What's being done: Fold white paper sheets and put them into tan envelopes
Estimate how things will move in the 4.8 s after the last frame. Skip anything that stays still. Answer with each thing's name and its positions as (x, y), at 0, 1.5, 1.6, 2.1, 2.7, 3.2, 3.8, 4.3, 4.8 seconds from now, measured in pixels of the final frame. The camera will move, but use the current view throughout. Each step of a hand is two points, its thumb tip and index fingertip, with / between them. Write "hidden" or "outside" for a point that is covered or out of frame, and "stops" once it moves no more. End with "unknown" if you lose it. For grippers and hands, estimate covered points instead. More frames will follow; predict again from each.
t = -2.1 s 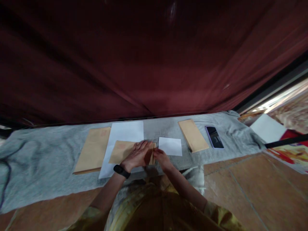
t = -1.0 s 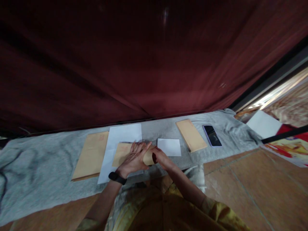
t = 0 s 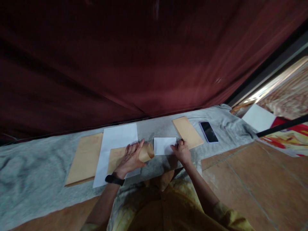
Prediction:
folded white paper: (165, 146) (163, 152) (163, 153) (162, 152) (160, 151) (154, 152) hidden hidden hidden
left hand: (145, 164)/(143, 140) (145, 164)/(143, 141) (145, 164)/(143, 141) (144, 164)/(144, 141) (145, 163)/(144, 141) (146, 164)/(147, 141) (148, 165)/(149, 142) stops
right hand: (173, 146)/(178, 142) (174, 153)/(175, 153) (174, 153)/(173, 153) (175, 152)/(171, 154) (169, 154)/(172, 158) (164, 151)/(165, 154) (158, 155)/(155, 155) (157, 151)/(156, 153) (156, 152)/(155, 152)

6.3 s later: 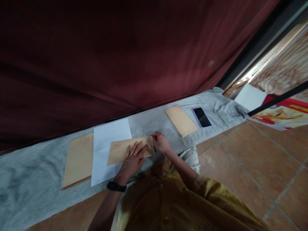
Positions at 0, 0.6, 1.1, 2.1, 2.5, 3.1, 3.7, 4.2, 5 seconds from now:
tan envelope: (131, 150) (130, 148) (154, 130) (153, 130) (153, 130) (153, 131) (153, 130) (149, 128) (150, 127)
left hand: (144, 158)/(147, 147) (145, 158)/(154, 152) (146, 150)/(153, 143) (151, 149)/(153, 148) (158, 154)/(161, 148) (159, 157)/(160, 147) (156, 156)/(156, 148) (155, 156)/(154, 145) (158, 153)/(156, 142)

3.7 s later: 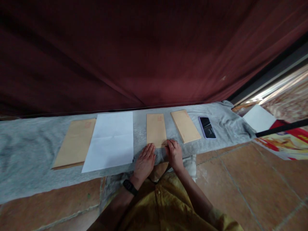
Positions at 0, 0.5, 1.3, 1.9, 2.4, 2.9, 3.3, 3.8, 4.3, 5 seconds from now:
left hand: (154, 156)/(156, 148) (153, 156)/(154, 145) (157, 154)/(157, 142) (153, 153)/(153, 142) (155, 154)/(150, 142) (159, 152)/(161, 141) (158, 153)/(157, 143) (155, 153)/(152, 141) (149, 153)/(152, 141) (152, 152)/(152, 141)
right hand: (167, 148)/(166, 141) (163, 141)/(164, 143) (161, 142)/(159, 136) (155, 151)/(154, 142) (160, 150)/(159, 141) (162, 150)/(160, 141) (162, 150)/(161, 141) (164, 150)/(163, 141) (148, 152)/(148, 141) (152, 151)/(153, 141)

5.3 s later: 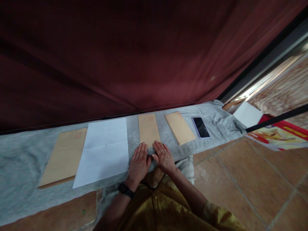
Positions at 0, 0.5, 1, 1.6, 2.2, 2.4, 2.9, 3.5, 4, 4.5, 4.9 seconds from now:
left hand: (149, 158)/(147, 146) (151, 157)/(150, 146) (155, 157)/(154, 146) (149, 158)/(147, 147) (144, 151)/(143, 142) (144, 147)/(139, 139) (150, 143)/(149, 140) (147, 146)/(144, 142) (144, 148)/(143, 142) (144, 148)/(144, 144) (150, 150)/(152, 144)
right hand: (153, 155)/(153, 145) (158, 155)/(157, 144) (159, 154)/(157, 144) (159, 154)/(157, 144) (152, 156)/(149, 146) (151, 155)/(149, 146) (153, 144)/(151, 140) (152, 147)/(152, 149) (149, 157)/(147, 147) (155, 154)/(153, 145) (157, 154)/(154, 145)

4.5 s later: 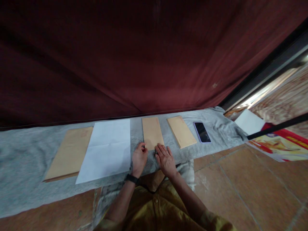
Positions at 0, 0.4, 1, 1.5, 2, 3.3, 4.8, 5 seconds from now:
left hand: (145, 149)/(146, 145) (152, 151)/(154, 145) (159, 157)/(158, 146) (159, 158)/(159, 148) (160, 158)/(159, 148) (158, 159)/(157, 147) (160, 136)/(159, 128) (159, 135)/(158, 127)
right hand: (157, 156)/(155, 147) (158, 156)/(156, 147) (161, 157)/(159, 147) (161, 154)/(158, 146) (157, 143)/(155, 137) (159, 155)/(157, 146) (162, 155)/(158, 147) (162, 155)/(158, 147)

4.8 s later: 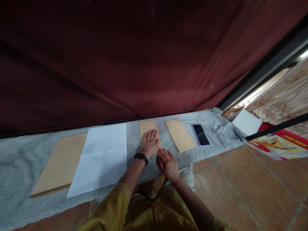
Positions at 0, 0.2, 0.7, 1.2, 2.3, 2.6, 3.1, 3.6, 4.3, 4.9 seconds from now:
tan envelope: (150, 136) (150, 136) (150, 137) (150, 137) (151, 137) (151, 137) (150, 138) (151, 138) (151, 137) (145, 129)
left hand: (158, 140)/(157, 131) (157, 139)/(156, 131) (152, 138)/(149, 130) (155, 164)/(155, 153) (152, 166)/(152, 155) (152, 167)/(149, 156) (155, 166)/(151, 154) (157, 166)/(156, 154) (152, 161)/(153, 152) (147, 147)/(148, 145)
right hand: (160, 161)/(157, 152) (160, 161)/(157, 152) (160, 161)/(157, 152) (160, 161)/(157, 152) (155, 162)/(154, 153) (158, 161)/(156, 153) (160, 162)/(158, 152) (160, 162)/(158, 152) (162, 155)/(161, 147) (159, 150)/(155, 146)

